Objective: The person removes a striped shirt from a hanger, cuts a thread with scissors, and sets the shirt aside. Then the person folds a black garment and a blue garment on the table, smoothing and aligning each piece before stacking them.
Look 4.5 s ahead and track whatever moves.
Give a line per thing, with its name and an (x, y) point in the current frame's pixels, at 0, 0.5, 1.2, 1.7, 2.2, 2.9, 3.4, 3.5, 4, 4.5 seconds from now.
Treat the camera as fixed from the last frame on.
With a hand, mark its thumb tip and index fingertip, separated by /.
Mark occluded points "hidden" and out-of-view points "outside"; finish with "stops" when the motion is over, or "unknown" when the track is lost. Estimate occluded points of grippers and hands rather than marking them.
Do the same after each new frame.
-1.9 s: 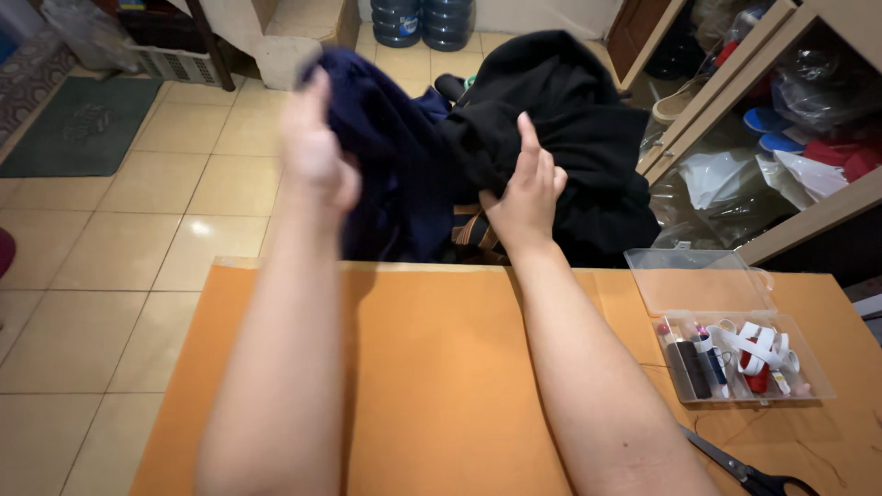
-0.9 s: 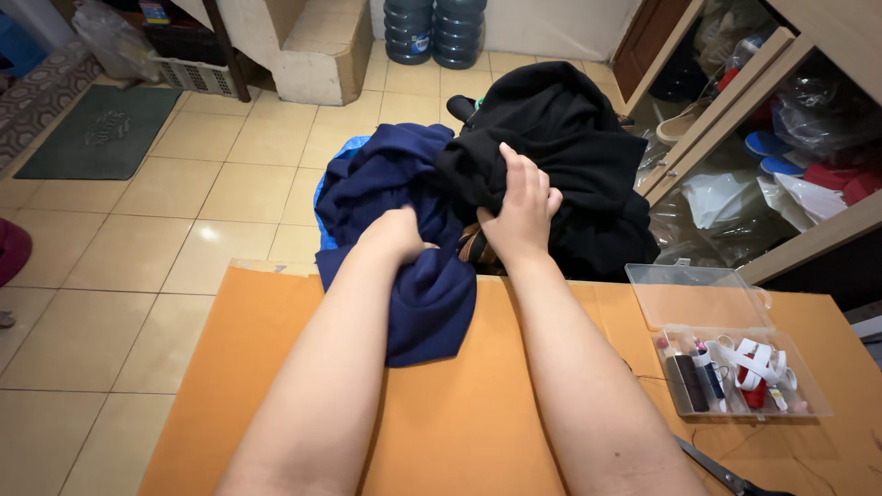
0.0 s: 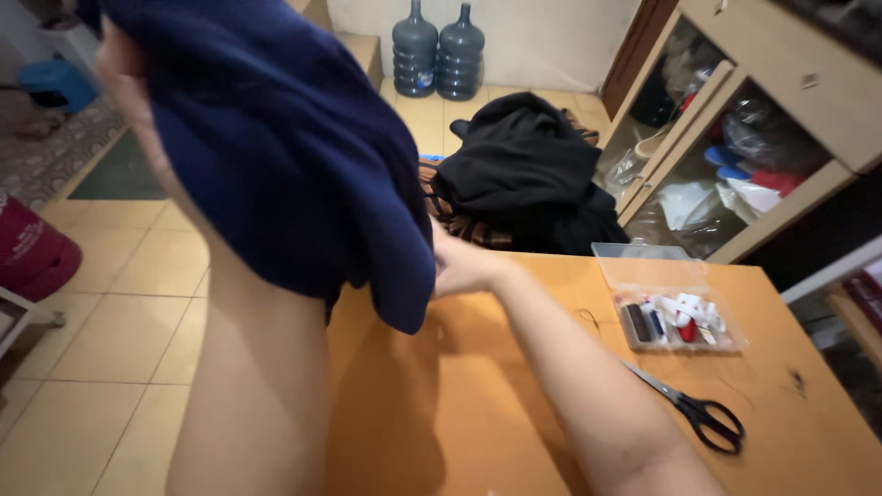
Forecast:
navy blue garment: (289, 152) (533, 207) (473, 437) (465, 479) (477, 427) (505, 438) (480, 435) (483, 444) (503, 398) (494, 403)
left hand: (361, 110)/(372, 119) outside (297, 371)/(269, 369) (430, 313)/(441, 279) (363, 253)/(379, 236) (470, 431)/(464, 404) (335, 396)/(348, 345) (369, 423)/(404, 364) (382, 294)/(372, 285) (254, 295)/(256, 300)
right hand: (409, 291)/(398, 200) (692, 189)/(624, 156) (795, 340)/(744, 300) (579, 486)/(578, 327) (740, 418)/(722, 402) (857, 434)/(830, 410) (756, 436)/(763, 430) outside/(724, 488) (804, 470)/(821, 429) (863, 412)/(829, 410)

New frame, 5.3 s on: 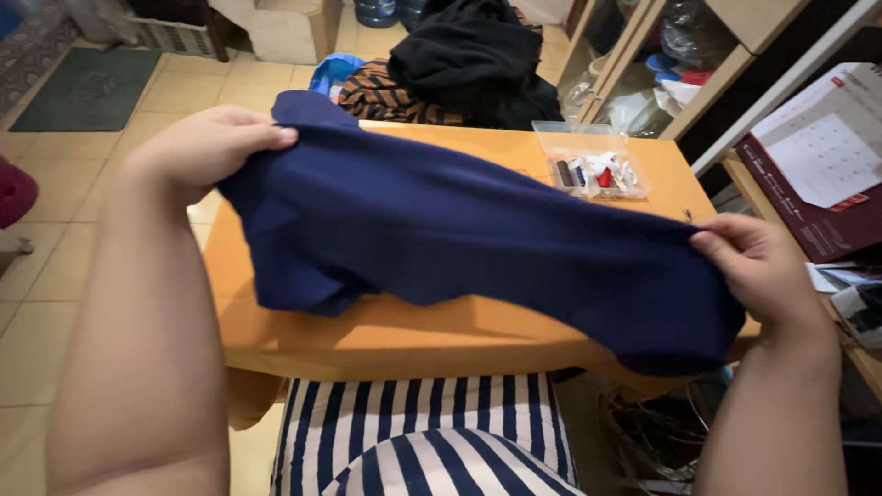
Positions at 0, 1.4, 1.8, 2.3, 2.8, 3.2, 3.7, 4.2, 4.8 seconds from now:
navy blue garment: (441, 231) (387, 253) (398, 222) (413, 243) (397, 242) (405, 255) (424, 265) (451, 250) (456, 258)
left hand: (289, 134)/(293, 150) (396, 216)/(394, 203) (302, 59)/(346, 42) (292, 199)/(333, 167) (316, 218)/(309, 176) (284, 197)/(253, 140) (457, 193)/(466, 125) (420, 165)/(445, 154) (408, 142)/(428, 154)
right hand: (699, 239)/(691, 235) (509, 344)/(508, 324) (537, 336)/(534, 326) (593, 387)/(580, 353) (491, 322)/(503, 265) (610, 320)/(591, 317) (459, 246)/(461, 199) (563, 188)/(521, 186) (581, 176)/(550, 173)

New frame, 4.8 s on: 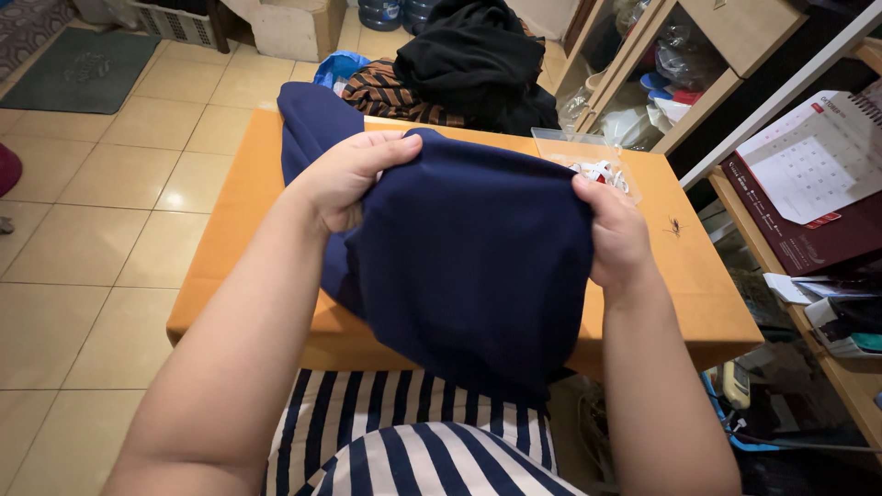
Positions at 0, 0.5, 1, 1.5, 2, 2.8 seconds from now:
navy blue garment: (455, 255) (450, 234) (426, 228) (441, 232) (453, 252) (426, 248)
left hand: (414, 140)/(432, 152) (408, 50)/(429, 18) (320, 99)/(342, 79) (336, 115)/(333, 85) (414, 273)/(411, 254) (447, 280)/(413, 268)
right hand: (577, 181)/(546, 177) (503, 269)/(499, 211) (569, 221)/(551, 229) (572, 171)/(551, 181) (592, 154)/(578, 161) (495, 265)/(510, 246)

